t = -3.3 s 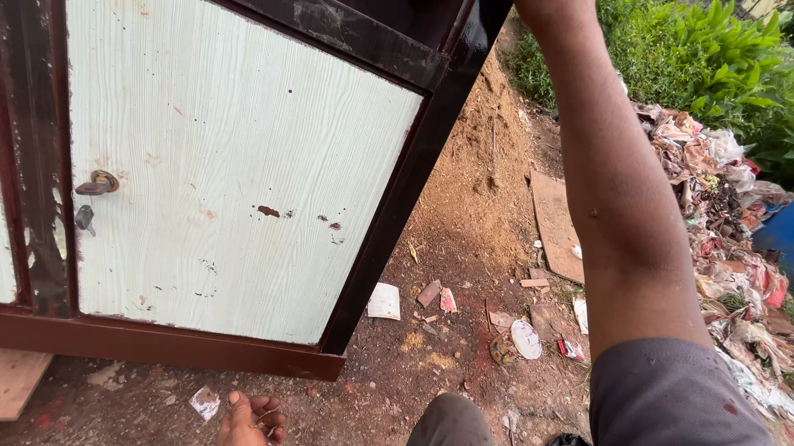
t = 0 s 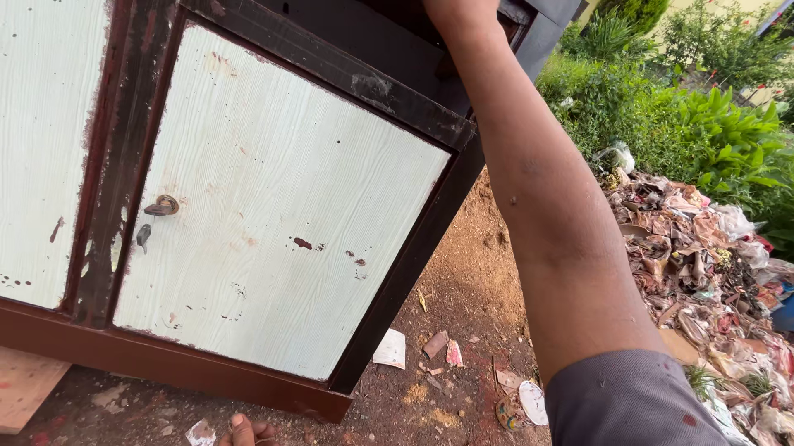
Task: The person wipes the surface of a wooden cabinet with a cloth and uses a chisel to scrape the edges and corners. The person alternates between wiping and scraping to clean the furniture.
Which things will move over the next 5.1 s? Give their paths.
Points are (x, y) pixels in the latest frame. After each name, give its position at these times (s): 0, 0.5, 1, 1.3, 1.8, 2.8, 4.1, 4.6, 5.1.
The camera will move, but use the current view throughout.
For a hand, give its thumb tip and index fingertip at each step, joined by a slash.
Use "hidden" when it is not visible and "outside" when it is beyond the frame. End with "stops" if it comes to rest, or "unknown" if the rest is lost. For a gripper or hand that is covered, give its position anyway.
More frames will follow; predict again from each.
grey cloth: hidden (481, 5) outside (627, 73) outside hidden (482, 95) (495, 119) (498, 114)
left hand: (233, 410)/(254, 427) (229, 406)/(252, 424) (221, 405)/(244, 421) (227, 401)/(248, 415) (225, 398)/(246, 415) (224, 397)/(244, 415) (223, 413)/(241, 430) (225, 411)/(242, 426) (231, 412)/(249, 423)
right hand: (483, 12)/(482, 15) (494, 11)/outside (539, 9)/outside (667, 57)/(640, 53) outside outside (504, 94)/(511, 90) (508, 140)/(513, 133) (514, 125)/(514, 110)

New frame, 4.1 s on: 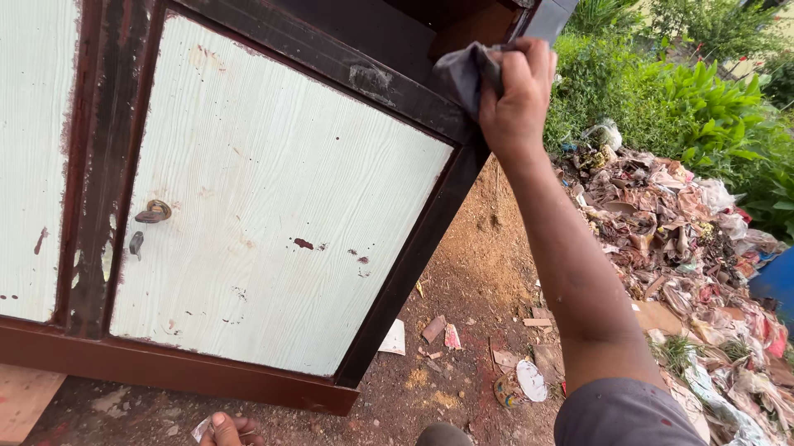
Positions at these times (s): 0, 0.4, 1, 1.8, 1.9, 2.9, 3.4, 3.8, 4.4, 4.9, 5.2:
grey cloth: (469, 74) (484, 99) (487, 94) (326, 368) (335, 382) outside (328, 431) (288, 438) outside (319, 438) (319, 433)
wooden-handled chisel: hidden hidden outside outside outside outside (342, 441) (376, 417) (578, 417) (541, 430) (582, 425)
left hand: (221, 408)/(241, 422) (223, 406)/(242, 419) (229, 408)/(248, 417) (230, 425)/(252, 432) (229, 426)/(252, 433) (315, 435)/(320, 403) (324, 433)/(325, 416) (283, 432)/(277, 414) (324, 444)/(327, 419) (327, 433)/(324, 411) (331, 430)/(327, 411)
right hand: (493, 72)/(499, 68) (498, 122)/(502, 114) (503, 105)/(504, 90) (349, 369)/(338, 357) (353, 375)/(340, 364) outside (346, 420)/(334, 426) (368, 410)/(358, 409) (550, 414)/(533, 390) (517, 417)/(521, 437) (557, 404)/(541, 381)

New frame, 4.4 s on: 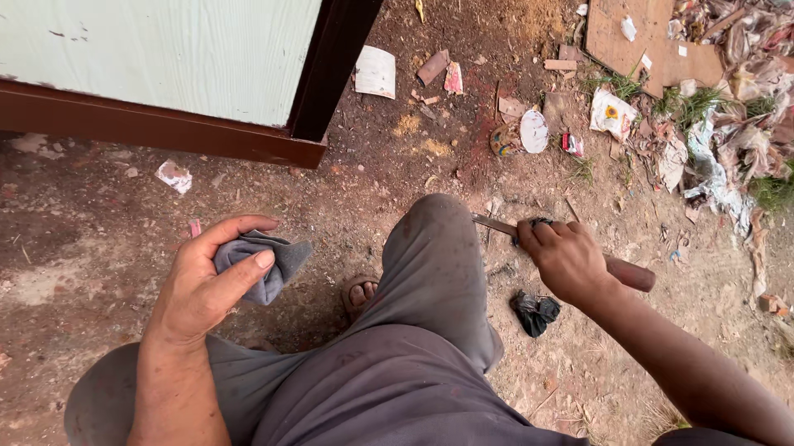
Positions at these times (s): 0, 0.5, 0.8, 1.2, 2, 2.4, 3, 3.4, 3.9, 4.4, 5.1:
grey cloth: (263, 264) (266, 249) (266, 244) (276, 251) (268, 245) (266, 244) (258, 238) (266, 231) (261, 235) (264, 241) (270, 234)
wooden-handled chisel: (568, 253) (522, 259) (569, 260) (393, 216) (391, 115) (396, 99) outside outside outside outside outside
left hand: (268, 259)/(275, 230) (275, 246)/(274, 220) (280, 244)/(278, 220) (291, 250)/(277, 225) (282, 244)/(269, 224) (280, 241)/(269, 225) (273, 232)/(258, 223) (277, 235)/(265, 229) (276, 238)/(257, 220) stops
right hand: (538, 246)/(527, 220) (501, 244)/(498, 262) (549, 238)/(539, 212) (379, 197)/(398, 144) (389, 66)/(424, 1) (397, 31)/outside outside outside outside outside outside

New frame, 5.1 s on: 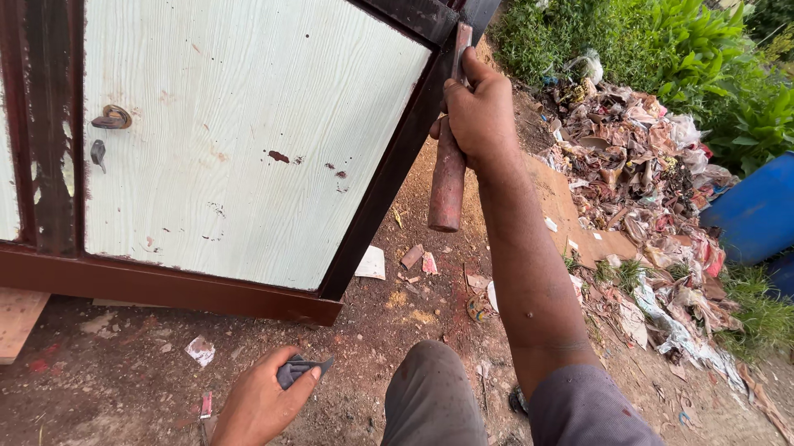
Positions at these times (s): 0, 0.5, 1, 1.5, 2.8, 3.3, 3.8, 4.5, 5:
grey cloth: (300, 370) (287, 368) (290, 382) (288, 383) (288, 386) (311, 392) (331, 391) (436, 85) hidden
wooden-handled chisel: (453, 126) (512, 24) (520, 19) (522, 40) (537, 36) (353, 377) (314, 366) (250, 377) (229, 363)
left hand: (310, 375)/(290, 361) (298, 372)/(288, 365) (304, 377)/(285, 360) (306, 379)/(283, 356) (303, 384)/(285, 370) (275, 342)/(301, 343) (300, 342)/(329, 354) (232, 346)/(255, 356) (222, 336)/(248, 351)
right hand: (449, 98)/(467, 63) outside outside outside outside (322, 384)/(301, 351) (335, 418)/(323, 396) (436, 69)/(450, 47) unknown

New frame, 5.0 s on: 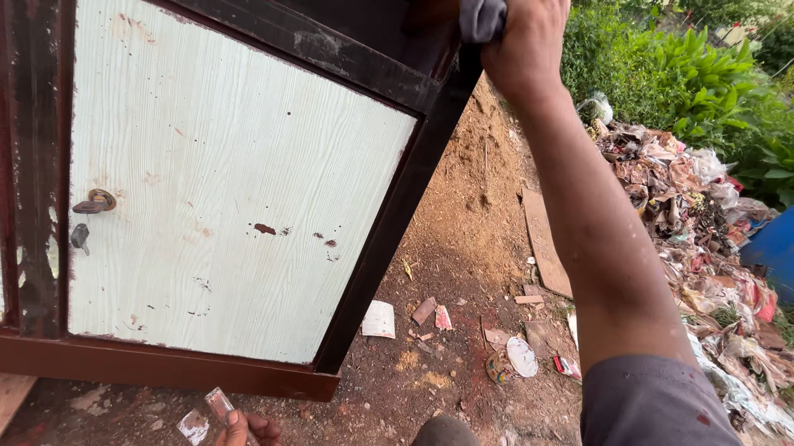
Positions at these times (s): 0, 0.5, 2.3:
wooden-handled chisel: (243, 434) (262, 445) outside

